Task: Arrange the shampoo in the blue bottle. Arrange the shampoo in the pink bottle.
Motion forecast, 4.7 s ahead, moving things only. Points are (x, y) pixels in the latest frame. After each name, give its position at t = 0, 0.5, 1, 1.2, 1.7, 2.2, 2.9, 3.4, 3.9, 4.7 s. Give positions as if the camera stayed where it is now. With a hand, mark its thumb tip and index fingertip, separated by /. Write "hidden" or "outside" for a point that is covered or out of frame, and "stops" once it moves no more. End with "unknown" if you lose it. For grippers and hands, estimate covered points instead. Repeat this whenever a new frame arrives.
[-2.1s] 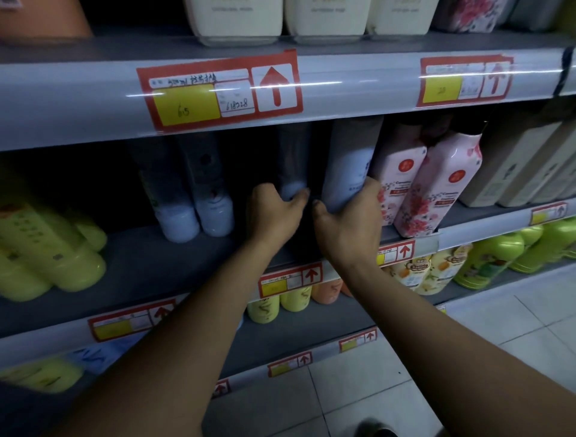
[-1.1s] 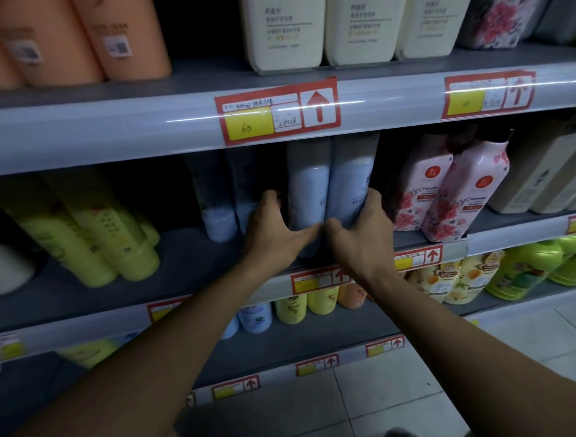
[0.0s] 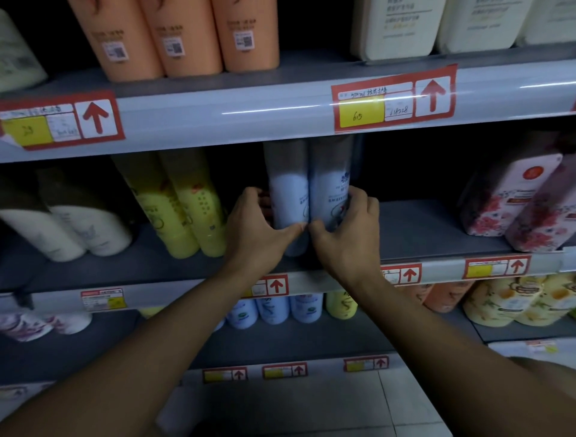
pink floral shampoo bottle: (508, 191) (508, 191) (508, 191) (508, 191) (508, 191) (508, 191) (508, 191) (511, 182) (499, 184) (414, 184)
pink floral shampoo bottle: (551, 207) (551, 207) (551, 207) (551, 207) (551, 207) (551, 207) (551, 207) (573, 187) (558, 188) (454, 183)
left hand: (307, 224)/(272, 200) (310, 221)/(272, 201) (307, 220)/(273, 200) (306, 219)/(272, 200) (316, 215)/(265, 183) (411, 212)/(409, 187) (515, 203)/(492, 181) (526, 200)/(479, 183) (510, 204)/(473, 184) (423, 204)/(397, 196)
right hand: (316, 220)/(341, 190) (317, 218)/(342, 189) (315, 217)/(342, 187) (315, 217)/(342, 187) (327, 227)/(357, 183) (406, 212)/(422, 181) outside (530, 206)/outside (514, 210)/(562, 197) (432, 208)/(461, 184)

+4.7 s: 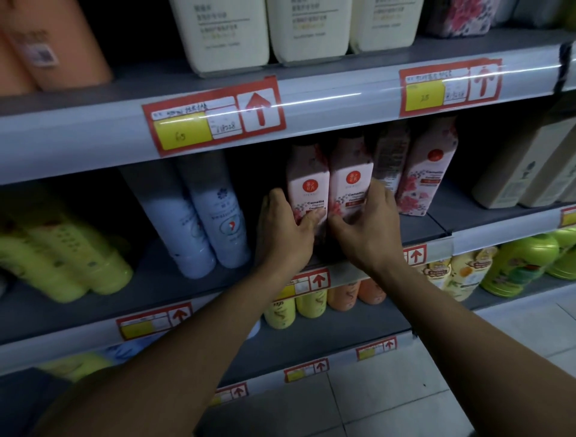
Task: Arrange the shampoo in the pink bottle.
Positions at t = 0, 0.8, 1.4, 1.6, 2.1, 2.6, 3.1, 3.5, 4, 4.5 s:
pink floral shampoo bottle: (308, 191) (301, 180) (301, 177) (301, 176) (295, 182) stops
pink floral shampoo bottle: (350, 185) (337, 173) stops
pink floral shampoo bottle: (391, 160) (391, 160) (391, 160) (391, 160) (391, 160) (391, 160) (387, 155) (390, 157) (403, 172) (382, 186)
pink floral shampoo bottle: (427, 169) (427, 169) (427, 169) (427, 169) (427, 169) (427, 169) (428, 161) (432, 161) (449, 173) (429, 184)
left hand: (320, 209)/(294, 204) (314, 190)/(285, 205) (315, 189)/(285, 203) (311, 204)/(286, 203) (337, 219)/(308, 193) (387, 203)/(373, 175) (392, 179)/(376, 183) (396, 181)/(380, 186) (401, 203)/(378, 187) (379, 213)/(358, 186)
right hand: (329, 212)/(354, 185) (332, 200)/(344, 194) (328, 194)/(342, 190) (331, 198)/(338, 193) (355, 210)/(363, 194) (413, 206)/(421, 204) (398, 182)/(431, 168) (399, 185)/(434, 170) (415, 205)/(446, 178) (400, 218)/(426, 187)

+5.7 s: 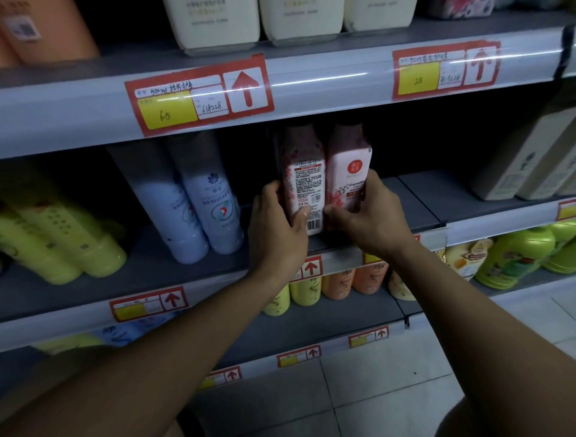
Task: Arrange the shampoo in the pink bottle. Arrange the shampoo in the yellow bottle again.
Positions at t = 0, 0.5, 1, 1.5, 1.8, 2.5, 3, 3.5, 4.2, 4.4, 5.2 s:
pink floral shampoo bottle: (347, 176) (345, 173) (347, 176) (347, 178) (342, 190) stops
yellow shampoo bottle: (27, 248) (27, 248) (27, 248) (27, 248) (27, 248) (27, 248) (27, 248) (18, 225) (25, 224) stops
yellow shampoo bottle: (68, 230) (68, 230) (68, 230) (68, 230) (68, 230) (68, 230) (68, 230) (71, 215) (66, 216) (68, 216) (73, 214)
left hand: (307, 207)/(284, 183) (304, 205)/(283, 181) (309, 208)/(283, 182) (298, 220)/(276, 187) (287, 227)/(274, 201) (185, 265)/(196, 256) (43, 278)/(34, 276) (38, 255)/outside (44, 250)/(0, 228) (43, 251)/outside (51, 247)/outside
right hand: (329, 208)/(348, 179) (324, 208)/(345, 177) (324, 212)/(347, 176) (336, 215)/(358, 177) (349, 207)/(372, 194) (198, 281)/(212, 289) (120, 278)/(122, 259) (57, 262)/(108, 217) (52, 256)/(93, 225) (51, 259)/(97, 222) (66, 252)/(101, 220)

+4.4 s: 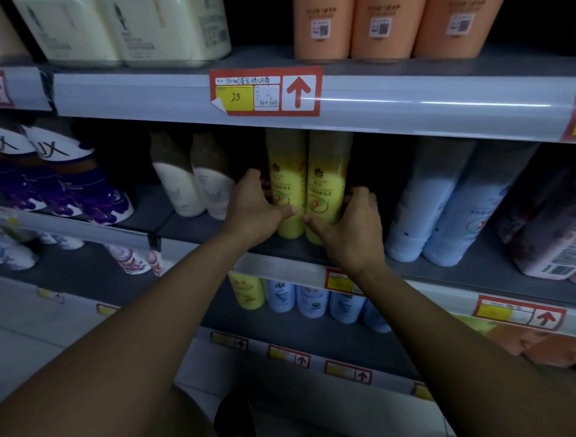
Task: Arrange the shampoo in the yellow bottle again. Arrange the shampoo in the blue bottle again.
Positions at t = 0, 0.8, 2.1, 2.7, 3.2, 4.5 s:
light blue shampoo bottle: (425, 200) (425, 200) (425, 200) (421, 197) (412, 195) (414, 196)
left hand: (298, 208)/(275, 180) (306, 207)/(274, 182) (445, 235)/(404, 206) (446, 229)/(398, 202) (423, 229)/(394, 201) (423, 228)/(396, 198)
right hand: (305, 217)/(341, 198) (313, 215)/(341, 196) (472, 256)/(511, 277) (450, 241)/(474, 211) (438, 239)/(470, 212) (435, 238)/(472, 212)

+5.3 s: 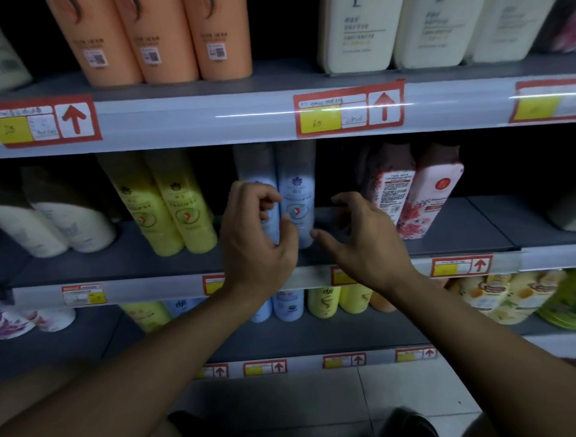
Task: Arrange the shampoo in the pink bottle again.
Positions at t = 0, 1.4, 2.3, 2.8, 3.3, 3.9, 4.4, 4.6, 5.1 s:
left hand: (283, 216)/(274, 203) (395, 215)/(361, 193) (400, 219)/(363, 198) (404, 217)/(354, 201) (399, 222)/(359, 202) (392, 222)/(359, 200) (394, 220)/(361, 201) (394, 221)/(361, 200) (382, 234)/(364, 201)
right hand: (313, 230)/(336, 197) (403, 215)/(432, 188) (405, 211)/(432, 187) (400, 215)/(432, 190) (400, 214)/(430, 186) (399, 212)/(428, 186) (403, 213)/(427, 186) (404, 213)/(428, 186) (404, 220)/(427, 203)

